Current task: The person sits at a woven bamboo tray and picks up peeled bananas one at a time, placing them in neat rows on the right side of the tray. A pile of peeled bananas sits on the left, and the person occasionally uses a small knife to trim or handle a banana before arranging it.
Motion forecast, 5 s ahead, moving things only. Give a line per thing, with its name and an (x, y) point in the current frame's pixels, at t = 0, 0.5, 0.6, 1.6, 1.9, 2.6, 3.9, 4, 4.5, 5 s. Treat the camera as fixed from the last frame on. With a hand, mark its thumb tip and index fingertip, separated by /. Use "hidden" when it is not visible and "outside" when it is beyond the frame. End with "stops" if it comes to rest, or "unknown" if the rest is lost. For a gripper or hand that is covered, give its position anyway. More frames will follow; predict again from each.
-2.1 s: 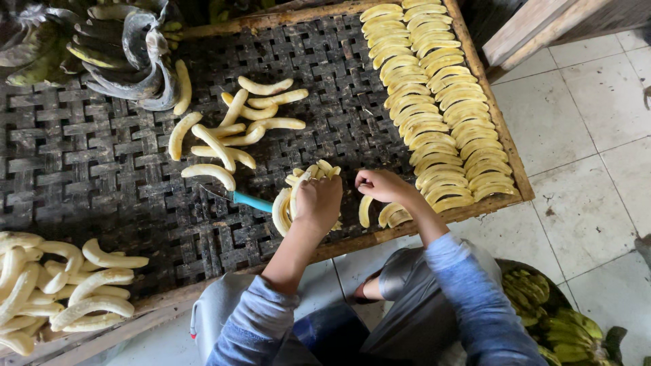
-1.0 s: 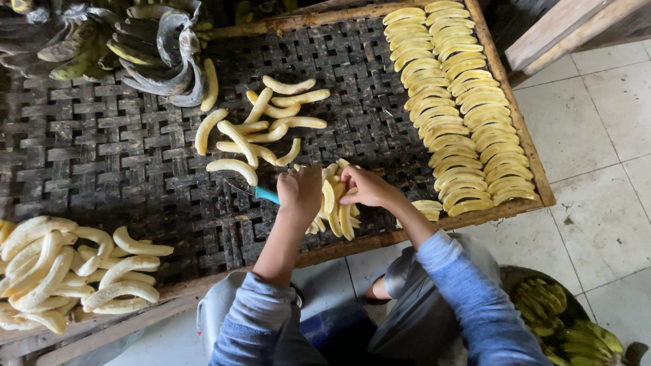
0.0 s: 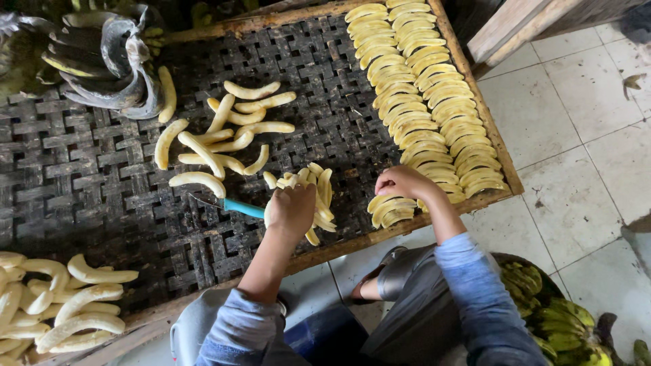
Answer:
curved banana slice: hidden hidden (324, 186) (336, 184) (382, 183) stops
curved banana slice: hidden hidden hidden (323, 175) (323, 175) (324, 180) (379, 172) stops
curved banana slice: hidden hidden hidden hidden hidden hidden hidden hidden (315, 201) (379, 159)
left hand: (311, 207)/(307, 198) (299, 203)/(300, 192) (299, 202)/(300, 191) (314, 202)/(306, 191) (317, 204)/(307, 190) (303, 199)/(302, 190) (311, 200)/(305, 186) (298, 198)/(298, 184) (306, 202)/(296, 185) (316, 196)/(303, 182)
right hand: (379, 195)/(379, 192) (336, 174)/(336, 163) (318, 177)/(319, 169) (344, 173)/(343, 171) (395, 177)/(395, 173) (329, 180)/(339, 175) (374, 163)/(372, 160) (340, 181)/(340, 174) (311, 213)/(314, 201) (393, 157)/(387, 150)

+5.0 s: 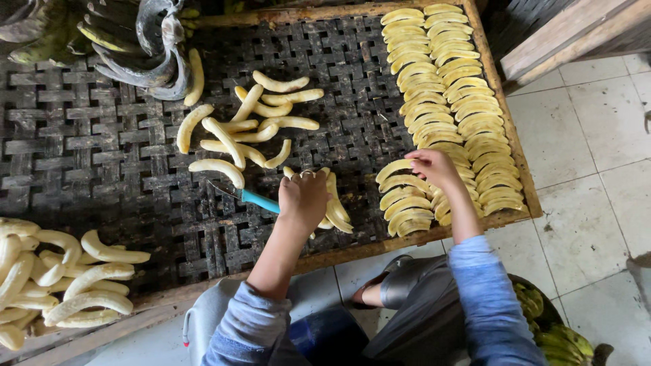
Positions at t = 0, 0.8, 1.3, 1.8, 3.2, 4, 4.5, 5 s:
curved banana slice: hidden hidden (336, 188) (385, 161) (399, 161) stops
curved banana slice: hidden hidden hidden hidden (321, 196) (383, 151) (392, 151) (396, 149)
left hand: (330, 196)/(319, 180) (320, 194)/(319, 180) (330, 199)/(318, 184) (331, 200)/(319, 187) (308, 188)/(306, 178) (325, 156)/(317, 141) (328, 156)/(320, 144) (328, 158)/(319, 148)
right hand: (409, 165)/(404, 157) (354, 183)/(356, 170) (340, 204)/(340, 169) (386, 157)/(386, 158) (322, 178)/(328, 168) (389, 146)/(384, 144) (396, 145)/(391, 140) (323, 213)/(323, 186)

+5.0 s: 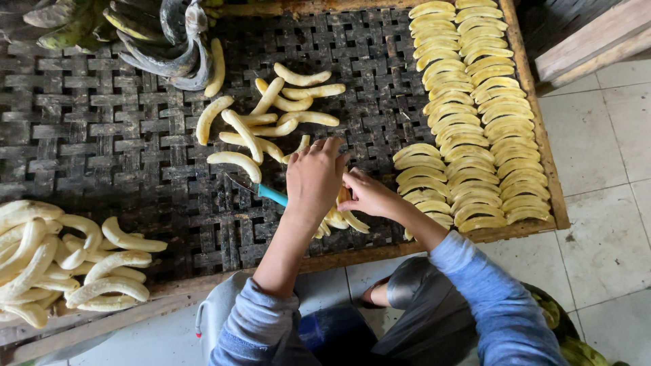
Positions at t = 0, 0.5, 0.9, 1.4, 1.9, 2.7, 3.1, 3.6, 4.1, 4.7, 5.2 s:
curved banana slice: hidden (346, 207) (378, 169) (414, 133) (414, 137) stops
left hand: (347, 155)/(338, 144) (347, 156)/(339, 145) (362, 140)/(362, 127) (54, 176)/(35, 145) (141, 107)/(170, 82) (312, 171)/(312, 161) (317, 172)/(316, 160) (337, 175)/(337, 161) (346, 173)/(347, 163) (327, 155)/(329, 145) (354, 163)/(345, 151)
right hand: (337, 209)/(339, 182) (341, 224)/(345, 205) (391, 155)/(391, 154) (433, 122)/(429, 119) (433, 127)/(423, 125) (372, 152)/(370, 148) (319, 198)/(320, 170) (407, 118)/(402, 117) (407, 121)/(403, 119) (312, 215)/(312, 199) (314, 205)/(311, 193)

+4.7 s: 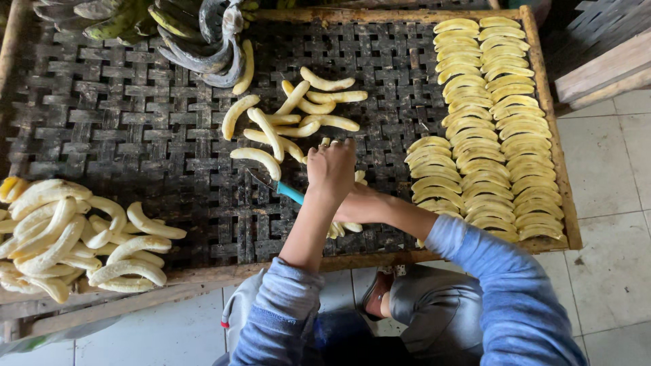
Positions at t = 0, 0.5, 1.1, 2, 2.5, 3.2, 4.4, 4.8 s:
left hand: (343, 160)/(346, 151) (370, 169)/(361, 157) (375, 157)/(376, 148) (377, 139)/(370, 134) (375, 136)/(371, 133) (380, 141)/(374, 138) stops
right hand: (324, 217)/(325, 202) (326, 208)/(324, 196) (412, 121)/(410, 120) (335, 191)/(333, 189) (336, 174)/(331, 163) (427, 117)/(422, 110) (325, 216)/(323, 207) (394, 113)/(395, 106)

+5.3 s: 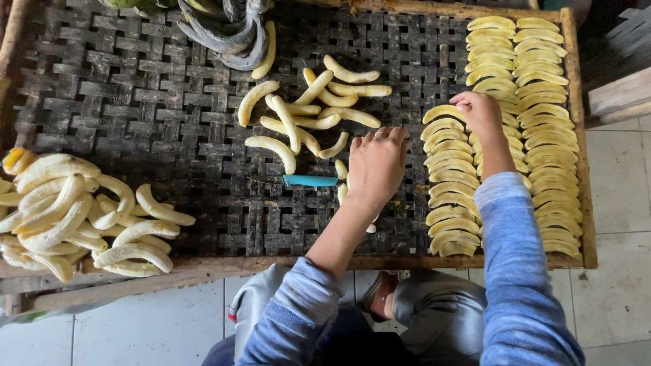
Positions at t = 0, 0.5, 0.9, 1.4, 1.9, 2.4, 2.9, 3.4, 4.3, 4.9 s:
curved banana slice: hidden hidden hidden (417, 121) (449, 104) stops
curved banana slice: hidden hidden hidden hidden hidden hidden hidden (401, 135) (443, 95) (443, 95)
left hand: (404, 144)/(398, 139) (405, 143)/(400, 141) (404, 140)/(398, 137) (402, 144)/(401, 139) (400, 145)/(397, 139) (392, 128)/(394, 119) (397, 131)/(399, 126) (402, 138)/(404, 131) (402, 139)/(403, 132) (397, 131)/(398, 123)
right hand: (454, 103)/(448, 96) (459, 99)/(450, 91) (347, 196)/(344, 181) (422, 115)/(417, 111) (452, 90)/(447, 84) (363, 185)/(361, 177) (365, 216)/(360, 205) (401, 138)/(396, 135) (456, 92)/(449, 84) (358, 190)/(362, 180)

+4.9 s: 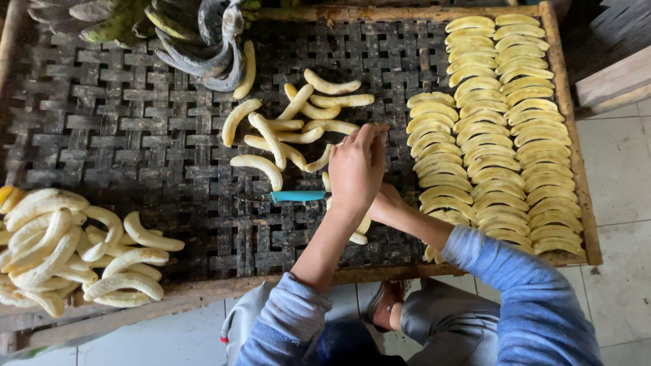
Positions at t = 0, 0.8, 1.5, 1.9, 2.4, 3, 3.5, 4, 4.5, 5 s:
curved banana slice: hidden (358, 226) (358, 226) (331, 210) (314, 221) (337, 187) (413, 68) (418, 72) stops
left hand: (380, 139)/(381, 131) (364, 186)/(366, 175) (336, 149)/(335, 148) (390, 147)/(389, 146) (425, 164)/(424, 162) (406, 150)/(410, 145) (387, 152)/(388, 148) (380, 146)/(381, 140) (320, 119)/(320, 115) (399, 138)/(395, 135)
right hand: (353, 198)/(357, 188) (413, 80)/(407, 80) (375, 106)/(368, 107) (330, 212)/(335, 212) (340, 236)/(341, 233) (363, 174)/(356, 178) (411, 71)/(404, 75) (441, 66)/(436, 54) (330, 197)/(330, 189) (310, 198)/(305, 184)

